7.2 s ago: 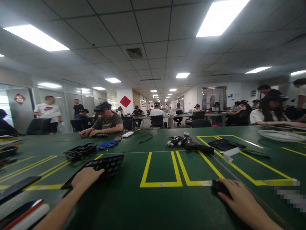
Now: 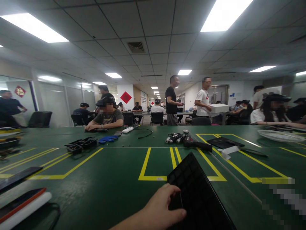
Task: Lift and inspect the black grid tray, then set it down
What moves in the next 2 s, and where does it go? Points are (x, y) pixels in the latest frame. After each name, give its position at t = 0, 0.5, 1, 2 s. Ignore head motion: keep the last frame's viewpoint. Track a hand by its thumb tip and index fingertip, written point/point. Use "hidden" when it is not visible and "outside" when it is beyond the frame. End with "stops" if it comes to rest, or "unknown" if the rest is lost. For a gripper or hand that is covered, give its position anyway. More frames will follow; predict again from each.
black grid tray: (198, 198) (146, 161) (99, 164) (101, 164)
small black mouse-like device: hidden (211, 179) (219, 181) (218, 181)
left hand: (183, 217)/(181, 195) (142, 161)/(137, 162) (107, 162)/(102, 168) (137, 185)/(137, 187)

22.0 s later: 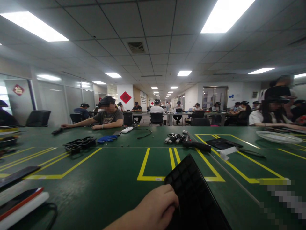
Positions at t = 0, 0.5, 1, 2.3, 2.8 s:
black grid tray: (195, 198) (193, 197) (184, 193) (107, 161) (107, 161)
left hand: (169, 211)/(177, 214) (173, 209)/(171, 196) (165, 199)/(163, 186) (127, 177)/(123, 183) (111, 153)/(107, 156)

